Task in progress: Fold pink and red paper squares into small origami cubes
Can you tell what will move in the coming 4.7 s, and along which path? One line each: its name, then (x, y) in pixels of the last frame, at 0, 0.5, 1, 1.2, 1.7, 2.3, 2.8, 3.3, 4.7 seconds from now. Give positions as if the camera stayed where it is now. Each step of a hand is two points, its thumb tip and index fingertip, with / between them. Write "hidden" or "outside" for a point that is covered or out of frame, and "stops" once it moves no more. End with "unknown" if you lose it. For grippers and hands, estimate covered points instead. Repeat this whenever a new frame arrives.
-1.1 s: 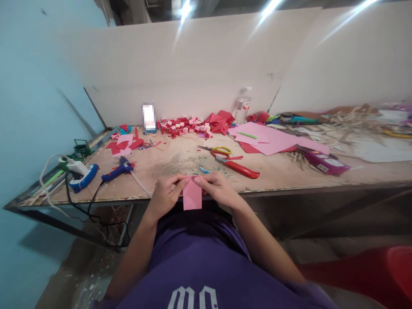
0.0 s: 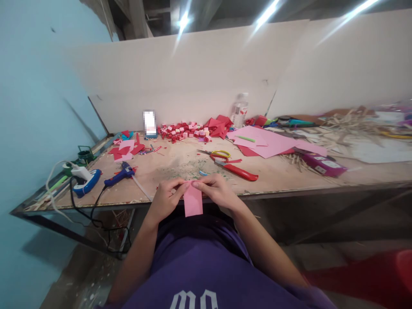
pink origami paper square: (193, 198) (192, 197) (184, 187) (185, 186) (190, 185) (190, 186) (187, 176) (191, 176) (189, 187)
left hand: (189, 183)/(191, 191) (188, 182)/(190, 189) (176, 173)/(178, 180) (176, 174)/(178, 181) (190, 185)/(190, 186) (191, 185)/(192, 187) (180, 177)/(182, 178) (182, 175)/(183, 175) (186, 182)/(180, 163)
right hand: (192, 184)/(198, 195) (191, 185)/(196, 195) (189, 188)/(197, 199) (189, 186)/(194, 194) (191, 180)/(184, 177) (187, 195)/(181, 171) (195, 179)/(190, 165) unknown

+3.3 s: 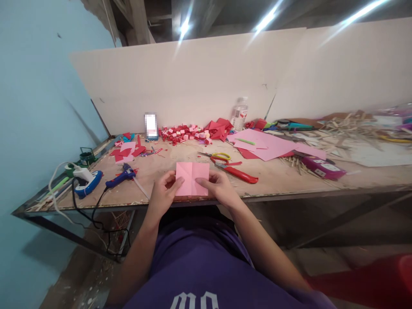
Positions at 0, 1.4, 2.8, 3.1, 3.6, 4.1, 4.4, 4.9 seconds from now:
pink origami paper square: (192, 179) (190, 189) (195, 196) (195, 196) (196, 192) (194, 190) (196, 186) (196, 186)
left hand: (183, 177)/(184, 177) (186, 183)/(180, 165) (189, 185)/(186, 196) (189, 184)/(186, 196) (192, 188)/(189, 196) stops

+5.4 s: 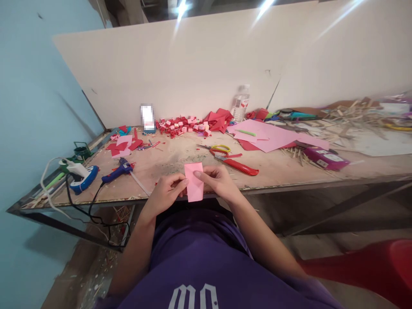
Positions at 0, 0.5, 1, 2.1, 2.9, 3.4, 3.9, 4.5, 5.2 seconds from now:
pink origami paper square: (194, 182) (193, 185) (193, 187) (193, 183) (190, 179) (188, 177) (184, 172) stops
left hand: (189, 180)/(188, 190) (190, 181)/(188, 189) (190, 181)/(187, 192) (189, 178)/(188, 188) (185, 176)/(184, 186) (181, 173)/(179, 185) stops
right hand: (194, 174)/(195, 183) (194, 176)/(196, 185) (195, 174)/(200, 186) (195, 173)/(201, 185) (192, 177)/(206, 187) (191, 179)/(205, 188) (191, 180)/(192, 188) (191, 180)/(191, 188) (190, 177)/(187, 171)

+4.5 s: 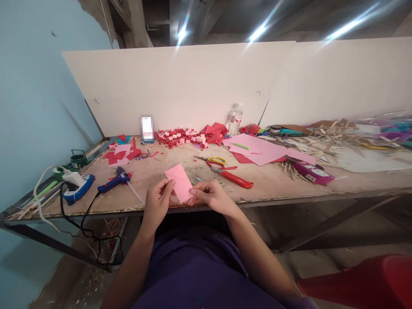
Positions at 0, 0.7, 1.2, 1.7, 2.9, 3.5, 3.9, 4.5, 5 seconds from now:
pink origami paper square: (180, 183) (180, 185) (184, 190) (185, 183) (187, 190) (177, 181) (178, 184) (181, 190) (182, 191)
left hand: (173, 181)/(172, 194) (176, 183)/(175, 194) (183, 190)/(183, 189) (179, 183)/(179, 178) (177, 185)/(178, 182) (173, 180)/(172, 176) (175, 182)/(174, 179) (183, 191)/(183, 193) (185, 191)/(185, 193)
right hand: (188, 192)/(188, 199) (187, 188)/(184, 182) (184, 202)/(176, 183) (191, 184)/(186, 182) (194, 183)/(196, 191) (197, 195)/(186, 181) (191, 192)/(187, 186) (187, 191)/(193, 197) (183, 198)/(190, 199)

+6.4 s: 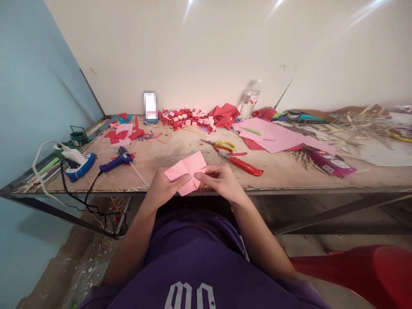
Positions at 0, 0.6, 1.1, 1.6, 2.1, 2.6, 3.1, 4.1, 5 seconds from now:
pink origami paper square: (187, 173) (187, 174) (185, 172) (188, 169) (188, 164) (187, 165) (184, 163) (187, 169) (182, 172)
left hand: (191, 175)/(190, 175) (190, 176)/(188, 172) (189, 173)/(186, 171) (191, 170)/(189, 169) (191, 165)/(187, 163) (190, 165)/(186, 163) (187, 161)/(183, 161) (177, 158)/(179, 154) (184, 164)/(181, 166)
right hand: (194, 176)/(198, 183) (198, 171)/(202, 183) (197, 170)/(199, 186) (199, 170)/(199, 179) (198, 169)/(200, 178) (196, 170)/(195, 179) (194, 172)/(194, 180) (202, 168)/(204, 176) (204, 180)/(194, 175)

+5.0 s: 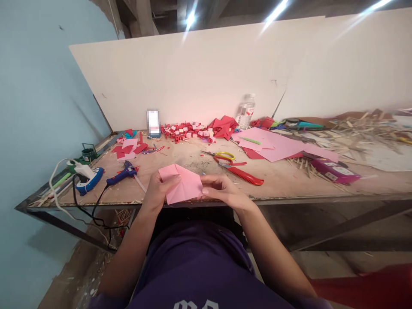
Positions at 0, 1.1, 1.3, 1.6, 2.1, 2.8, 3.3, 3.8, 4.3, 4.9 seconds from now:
pink origami paper square: (182, 184) (188, 187) (188, 187) (188, 188) (187, 186) (187, 186) (185, 186) (187, 188) (189, 185) (189, 195)
left hand: (182, 176)/(180, 178) (192, 183)/(191, 183) (195, 186)/(192, 184) (197, 189)/(194, 185) (191, 182)/(189, 181) (192, 181)/(188, 183) (192, 182)/(190, 180) (192, 185)/(188, 186) (189, 178)/(187, 175) (194, 186)/(186, 193)
right hand: (201, 191)/(193, 186) (191, 193)/(196, 195) (190, 193)/(195, 194) (190, 193)/(196, 196) (195, 188)/(199, 195) (194, 187)/(198, 194) (194, 186)/(196, 192) (200, 176)/(203, 193) (198, 180)/(203, 191) (196, 186)/(204, 194)

